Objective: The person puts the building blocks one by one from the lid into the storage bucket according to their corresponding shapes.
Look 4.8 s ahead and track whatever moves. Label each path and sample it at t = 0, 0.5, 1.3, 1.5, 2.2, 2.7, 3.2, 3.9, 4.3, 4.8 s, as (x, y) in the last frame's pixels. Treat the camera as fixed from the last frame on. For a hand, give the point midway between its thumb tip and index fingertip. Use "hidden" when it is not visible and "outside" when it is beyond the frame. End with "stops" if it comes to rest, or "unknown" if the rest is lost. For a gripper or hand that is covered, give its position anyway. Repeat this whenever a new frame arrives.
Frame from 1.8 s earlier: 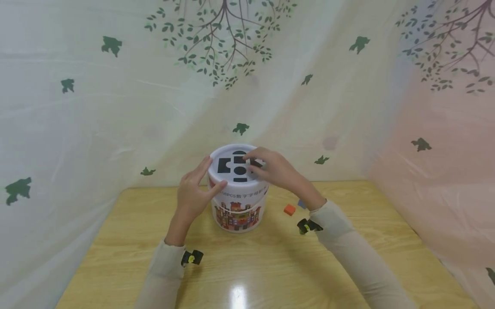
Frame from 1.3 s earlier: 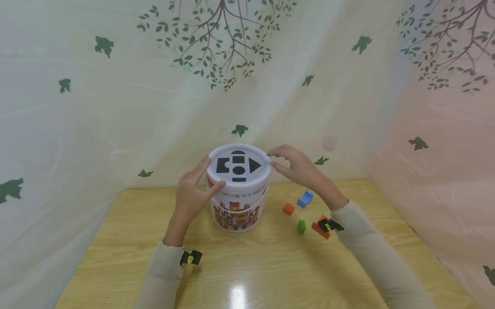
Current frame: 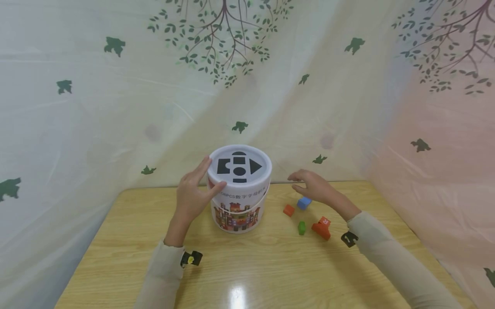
blue arch block: (304, 203) (304, 203) (304, 203) (304, 203) (302, 198) (299, 199) (300, 200) (298, 199) (294, 194) (288, 187)
right hand: (291, 184) (298, 187) (304, 193) (306, 194) (308, 195) (306, 197) (308, 197) (305, 193) (302, 189) (300, 182)

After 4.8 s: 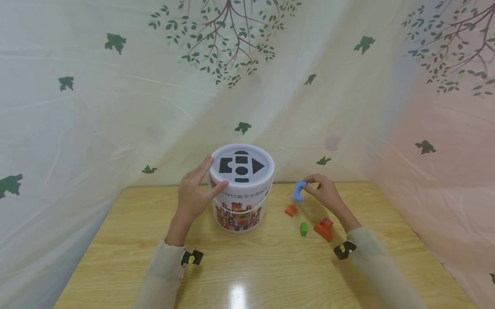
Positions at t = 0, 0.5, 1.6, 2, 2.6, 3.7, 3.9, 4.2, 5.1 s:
blue arch block: (299, 191) (296, 180) (263, 161) (247, 160) (233, 161) (225, 160) (225, 161) (225, 163) (225, 166)
right hand: (304, 184) (302, 174) (269, 152) (254, 150) (240, 152) (231, 150) stops

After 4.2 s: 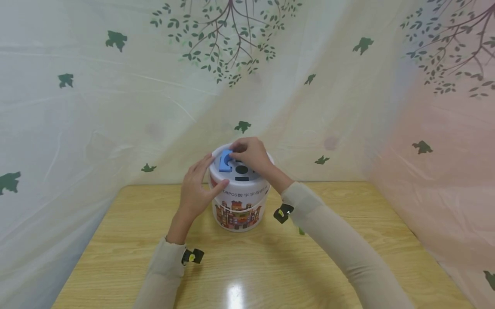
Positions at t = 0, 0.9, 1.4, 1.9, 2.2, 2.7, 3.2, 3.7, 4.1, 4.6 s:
right hand: (230, 152) (230, 152) (233, 150) (235, 149) (243, 148) (266, 149) (285, 167) (287, 186) (287, 199) (289, 205)

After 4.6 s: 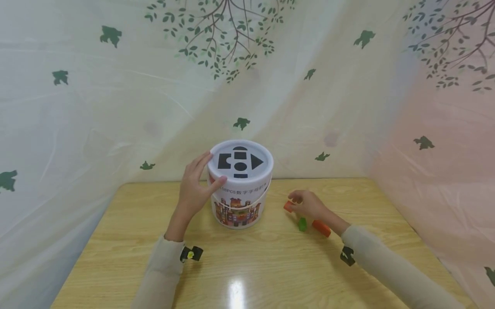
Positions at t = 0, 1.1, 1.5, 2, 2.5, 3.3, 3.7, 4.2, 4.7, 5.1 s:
small orange square block: (289, 206) (289, 206) (288, 206) (285, 209) (282, 212) (287, 196) (293, 180) (290, 159) (268, 153) (250, 161)
right hand: (289, 202) (290, 209) (288, 210) (286, 212) (284, 211) (288, 194) (296, 178) (294, 157) (272, 151) (254, 159)

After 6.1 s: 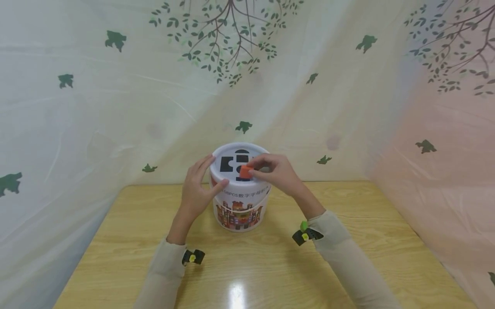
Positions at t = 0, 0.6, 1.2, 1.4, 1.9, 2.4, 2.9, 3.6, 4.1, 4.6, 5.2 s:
right hand: (249, 170) (248, 172) (248, 173) (248, 172) (248, 173) (255, 166) (280, 166) (296, 206) (304, 224) (303, 230) (297, 225)

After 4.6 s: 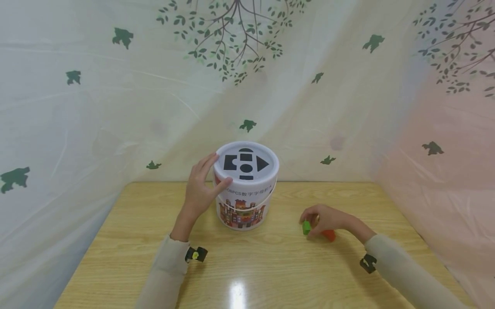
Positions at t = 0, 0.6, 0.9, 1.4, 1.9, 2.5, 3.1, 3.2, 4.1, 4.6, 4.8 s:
green block: (306, 227) (300, 223) (297, 220) (295, 207) (295, 192) (289, 169) (264, 164) (260, 167) (248, 173) stops
right hand: (306, 230) (300, 225) (297, 223) (294, 208) (294, 193) (289, 170) (265, 165) (261, 166) (248, 173) stops

